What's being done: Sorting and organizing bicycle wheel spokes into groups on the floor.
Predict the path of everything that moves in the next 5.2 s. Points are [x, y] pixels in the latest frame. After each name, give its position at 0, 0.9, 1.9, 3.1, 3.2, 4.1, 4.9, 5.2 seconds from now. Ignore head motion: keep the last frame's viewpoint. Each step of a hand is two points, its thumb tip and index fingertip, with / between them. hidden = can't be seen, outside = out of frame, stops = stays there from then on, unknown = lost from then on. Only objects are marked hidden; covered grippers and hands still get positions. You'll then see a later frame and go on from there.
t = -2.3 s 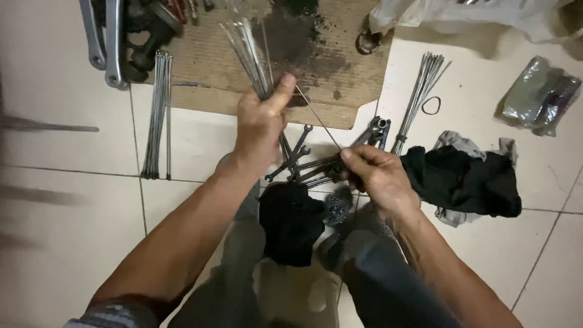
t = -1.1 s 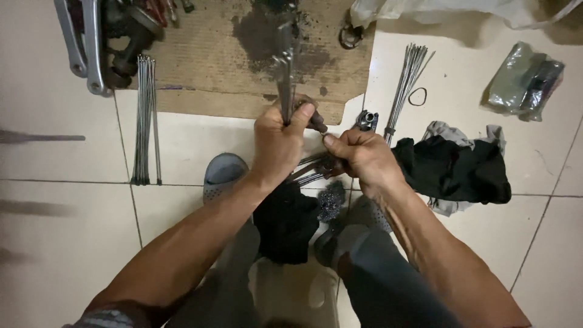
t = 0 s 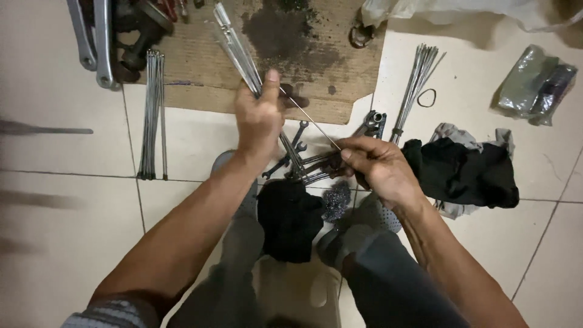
bundle of silver spokes: [260, 94] [241, 102] [137, 131] [7, 130] [7, 130] [123, 144] [0, 118] outside
left hand: [277, 64]/[282, 75] [254, 82]/[262, 85] [155, 129]/[150, 128] [25, 86]/[35, 82] [24, 88]/[32, 78] [138, 123]/[139, 131] outside/[28, 99] unknown
right hand: [340, 151]/[335, 143] [308, 161]/[307, 155] [315, 174]/[311, 176] [312, 171]/[307, 171] [312, 171]/[306, 169] [310, 176]/[307, 182] [280, 190]/[285, 162] outside/[82, 245]

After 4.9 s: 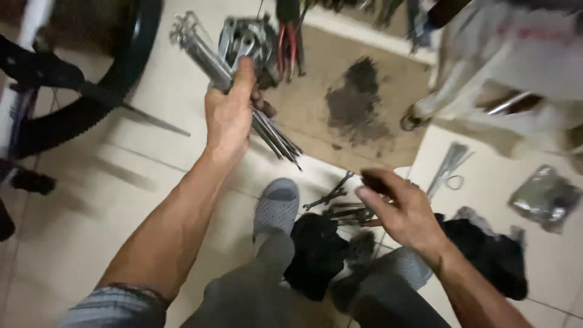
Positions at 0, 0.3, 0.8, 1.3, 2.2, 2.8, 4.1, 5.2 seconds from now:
bundle of silver spokes: [237, 91] [287, 137] [296, 275] [395, 279] [536, 252] [527, 238] [534, 262] [516, 245]
left hand: [246, 63]/[252, 86] [298, 48]/[313, 120] [265, 153]/[359, 202] [428, 270]/[392, 198] [471, 187]/[441, 170] [463, 186]/[436, 158] [523, 196]/[476, 186] [541, 232]/[461, 208]
right hand: [362, 188]/[366, 173] [297, 211]/[332, 143] outside outside [487, 312]/[467, 286] [474, 302]/[454, 276] [468, 289]/[469, 258] [459, 268]/[439, 248]

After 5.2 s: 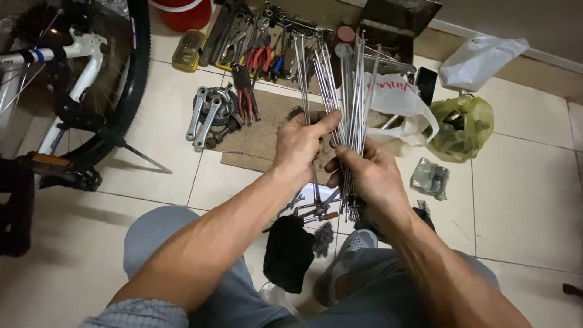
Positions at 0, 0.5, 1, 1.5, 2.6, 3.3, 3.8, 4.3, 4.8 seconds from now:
bundle of silver spokes: [352, 132] [380, 129] [355, 131] [358, 131] [379, 128] [357, 132] [375, 128] [346, 141] [356, 138]
bunch of silver spokes: [308, 123] [302, 111] [312, 123] [307, 120] [307, 122] [307, 129] [304, 124] [303, 136] [303, 133]
left hand: [347, 114]/[331, 122] [309, 108]/[317, 112] [344, 117]/[326, 124] [345, 112]/[327, 120] [316, 113]/[321, 112] [333, 111]/[322, 117] [320, 113]/[316, 120] [331, 113]/[323, 120] [321, 115]/[315, 127]
right hand: [337, 145]/[333, 149] [363, 136]/[361, 138] [339, 153]/[340, 155] [345, 144]/[343, 147] [364, 140]/[363, 141] [341, 150]/[338, 158] [360, 142]/[358, 146] [331, 161]/[331, 168] [343, 153]/[336, 161]

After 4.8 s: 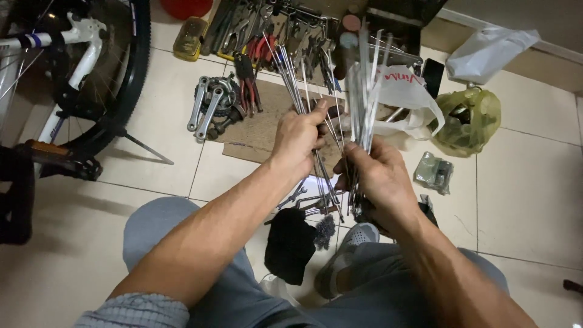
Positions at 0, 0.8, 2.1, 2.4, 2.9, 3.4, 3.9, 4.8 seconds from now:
bundle of silver spokes: [362, 128] [363, 128] [351, 130] [350, 130] [363, 125] [354, 128] [353, 136] [357, 145]
bunch of silver spokes: [307, 123] [313, 117] [307, 132] [312, 135] [306, 130] [310, 141] [309, 145] [317, 146]
left hand: [326, 104]/[319, 116] [333, 116]/[331, 126] [343, 108]/[324, 121] [334, 116]/[322, 127] [309, 121]/[316, 134] [336, 113]/[324, 138] [338, 128]/[328, 144] [325, 135]/[323, 146]
right hand: [348, 144]/[340, 151] [348, 143]/[346, 147] [340, 150]/[337, 157] [340, 153]/[337, 159] [345, 153]/[344, 157] [343, 155]/[345, 163] [344, 158]/[343, 164] [351, 166]/[348, 158]

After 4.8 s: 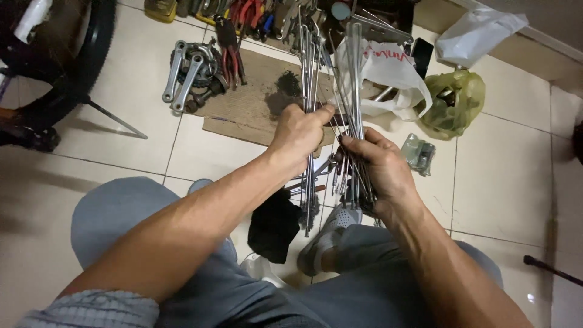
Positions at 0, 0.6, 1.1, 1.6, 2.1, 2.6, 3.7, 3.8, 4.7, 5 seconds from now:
bundle of silver spokes: [355, 118] [374, 112] [349, 114] [387, 111] [366, 110] [346, 112] [358, 119] [364, 116] [353, 121] [369, 115]
bunch of silver spokes: [310, 120] [296, 109] [301, 118] [298, 109] [298, 112] [297, 111] [307, 116] [307, 115] [305, 116] [300, 116]
left hand: [319, 108]/[316, 120] [319, 103]/[316, 119] [342, 93]/[318, 109] [318, 94]/[309, 111] [304, 97]/[314, 109] [320, 85]/[315, 102] [336, 100]/[324, 109] [328, 101]/[320, 112] [341, 96]/[325, 110] [320, 95]/[319, 109]
right hand: [347, 141]/[344, 133] [363, 126]/[358, 128] [334, 140]/[336, 142] [366, 124]/[366, 127] [355, 126]/[344, 133] [334, 137]/[331, 141] [347, 134]/[341, 139] [355, 131]/[347, 136] [343, 135]/[336, 142] [353, 129]/[346, 135]

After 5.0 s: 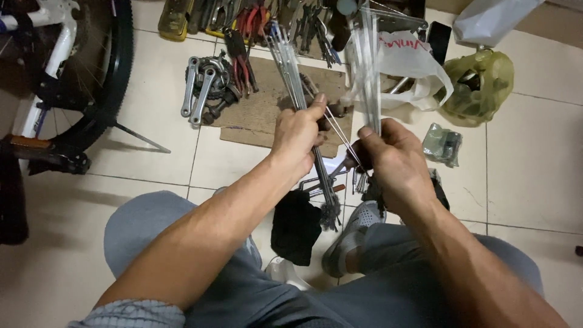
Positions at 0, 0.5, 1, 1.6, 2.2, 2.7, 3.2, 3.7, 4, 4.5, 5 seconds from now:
bundle of silver spokes: [373, 111] [365, 117] [354, 122] [378, 108] [357, 118] [389, 107] [351, 123] [356, 121] [379, 106] [355, 116] [362, 112]
left hand: [322, 95]/[323, 110] [312, 87]/[311, 106] [345, 90]/[330, 106] [309, 99]/[314, 109] [339, 86]/[328, 102] [311, 90]/[313, 101] [346, 92]/[330, 112] [344, 94]/[317, 112] [316, 96]/[316, 110] [343, 91]/[326, 113] [336, 97]/[322, 118]
right hand: [358, 127]/[352, 133] [363, 130]/[353, 138] [349, 135]/[342, 142] [371, 125]/[361, 130] [345, 136]/[343, 138] [375, 119]/[368, 124] [349, 133]/[336, 140] [351, 133]/[342, 137] [368, 125]/[357, 130] [354, 130]/[340, 137] [357, 130]/[350, 130]

